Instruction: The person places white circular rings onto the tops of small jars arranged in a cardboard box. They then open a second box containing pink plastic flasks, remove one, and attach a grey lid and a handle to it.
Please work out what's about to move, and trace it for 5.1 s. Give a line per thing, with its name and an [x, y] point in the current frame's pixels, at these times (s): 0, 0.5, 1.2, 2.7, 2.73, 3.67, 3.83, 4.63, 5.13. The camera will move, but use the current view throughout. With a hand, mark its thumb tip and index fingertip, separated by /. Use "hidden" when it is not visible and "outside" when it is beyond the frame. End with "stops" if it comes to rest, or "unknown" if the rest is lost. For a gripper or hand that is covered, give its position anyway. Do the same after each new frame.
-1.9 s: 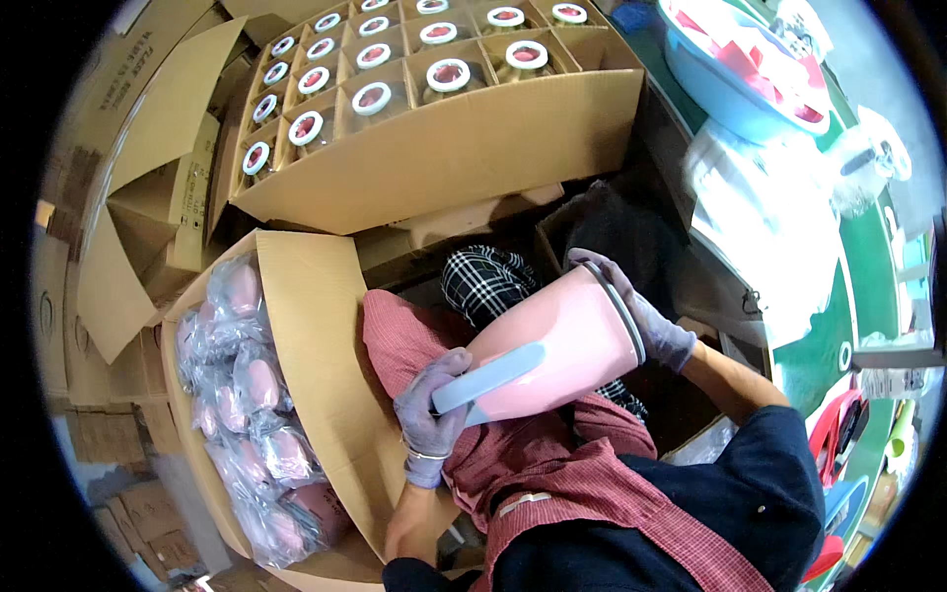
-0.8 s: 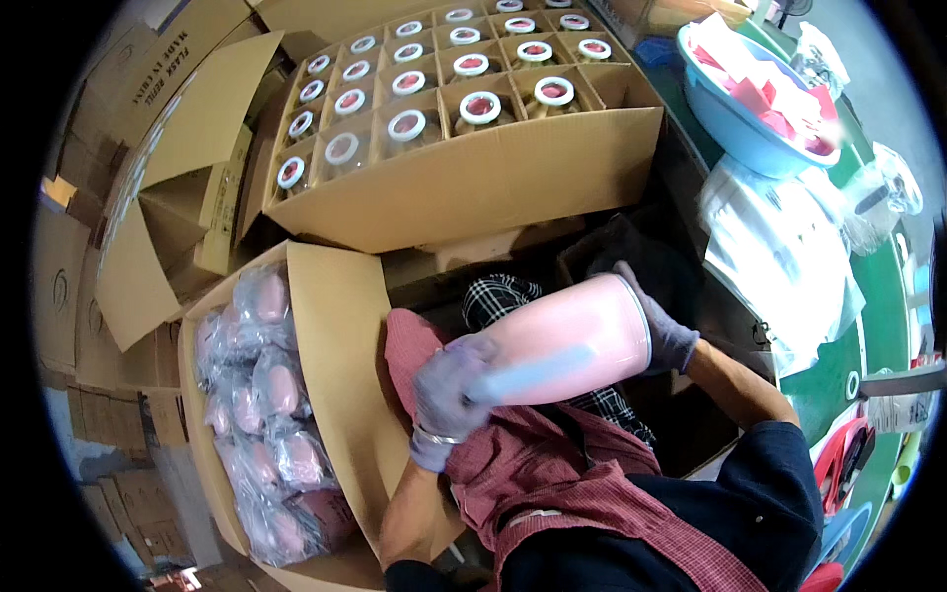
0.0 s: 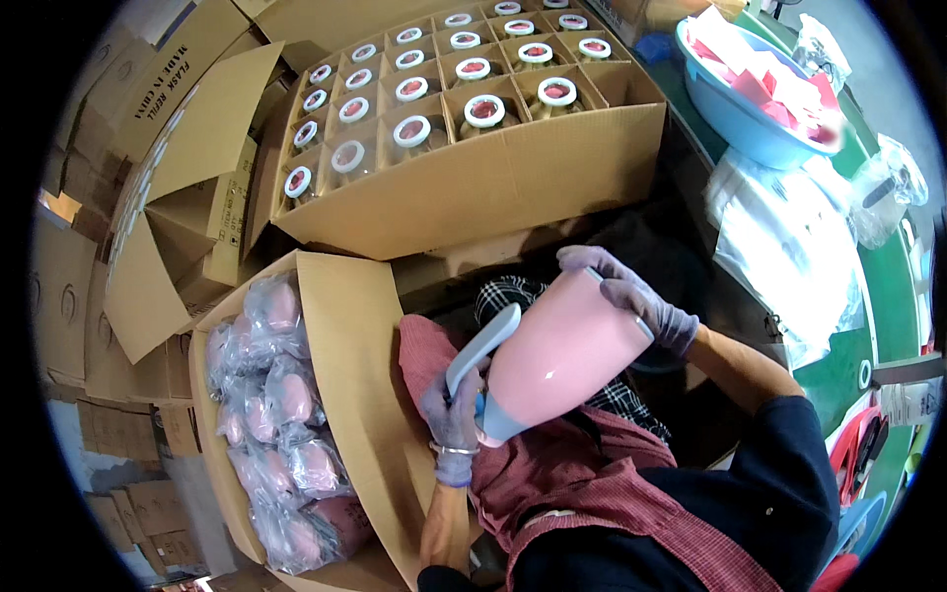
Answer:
pink flask with grey handle: [559, 352] [534, 427] [499, 400] [503, 412] [503, 412] [503, 412] [503, 412] [714, 327] hidden
clear plastic bag: [314, 463] [314, 463] [314, 463] [268, 267] [276, 257] [484, 305] [501, 344] [713, 288] hidden
left hand: [468, 368]/[481, 366] [503, 404]/[522, 402] [470, 458]/[474, 448] [291, 333]/[248, 314] [303, 326]/[253, 306] [462, 437]/[457, 423] [501, 492]/[485, 476] [586, 369]/[573, 276] [295, 406]/[244, 386]
right hand: [602, 289]/[565, 267] [570, 390]/[538, 398] [516, 324]/[497, 325] [333, 183]/[327, 205] [345, 204]/[339, 211] [572, 375]/[575, 354] [593, 436]/[585, 428] [760, 300]/[764, 250] unknown

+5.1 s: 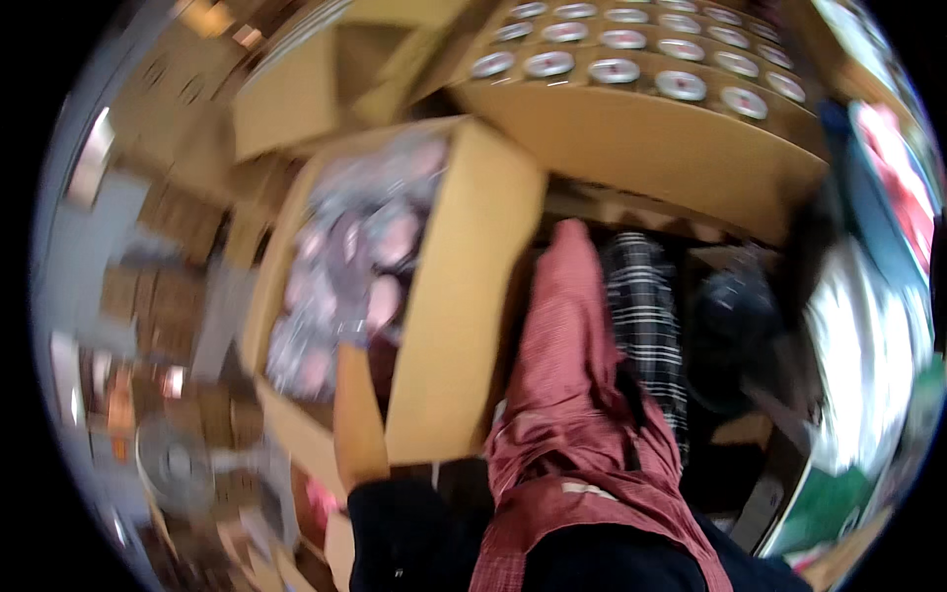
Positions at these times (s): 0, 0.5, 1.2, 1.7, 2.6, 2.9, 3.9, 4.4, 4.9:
pink flask shell: [383, 302] [341, 344] [582, 362] [585, 351] [600, 348] [595, 347] [592, 343] [594, 343] [586, 346]
grey round base lid: hidden hidden [587, 314] [586, 311] [614, 304] [607, 303] [591, 72] [599, 70] [599, 70]
silvery glass flask liner: [743, 104] [743, 104] [743, 104] [743, 104] [743, 104] [743, 104] [743, 104] [742, 94] [576, 176]
left hand: [383, 256]/[342, 218] [332, 354]/[291, 318] [556, 276]/[590, 276] [562, 283]/[575, 260] [555, 309]/[578, 284] [535, 321]/[547, 287] [602, 288]/[610, 260] [611, 284]/[619, 261] [512, 183]/[568, 171]

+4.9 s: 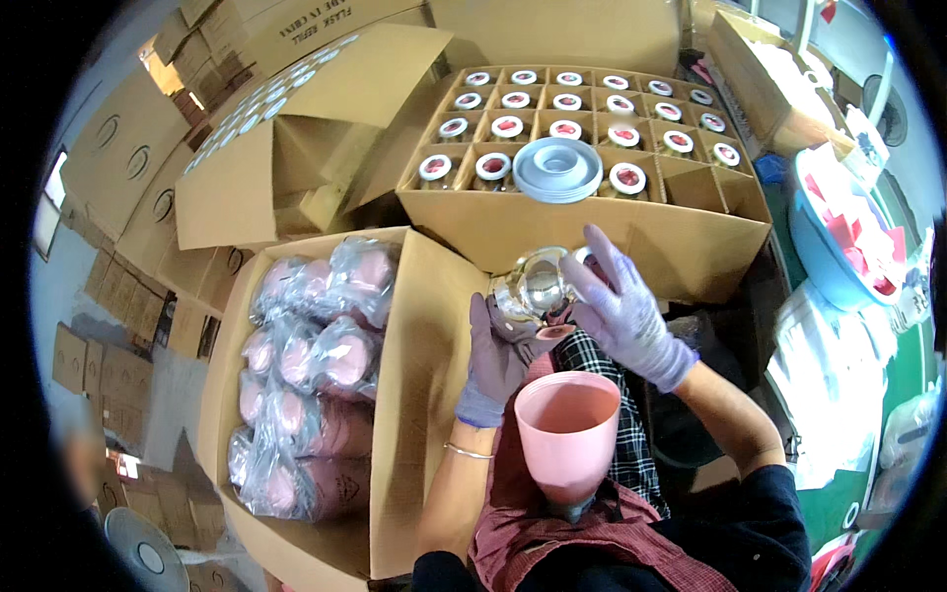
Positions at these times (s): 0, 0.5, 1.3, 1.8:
pink flask shell: [568, 440] [568, 440] [555, 455] [551, 448]
grey round base lid: [558, 169] [558, 169] [543, 173] [507, 191]
silvery glass flask liner: [539, 287] [534, 361] [559, 411] [545, 416]
left hand: [475, 296]/[527, 278] [501, 326]/[518, 308] [565, 427]/[573, 415] [531, 359]/[543, 343]
right hand: [579, 310]/[567, 259] [605, 359]/[585, 347] [542, 198]/[536, 183] [515, 218]/[500, 168]

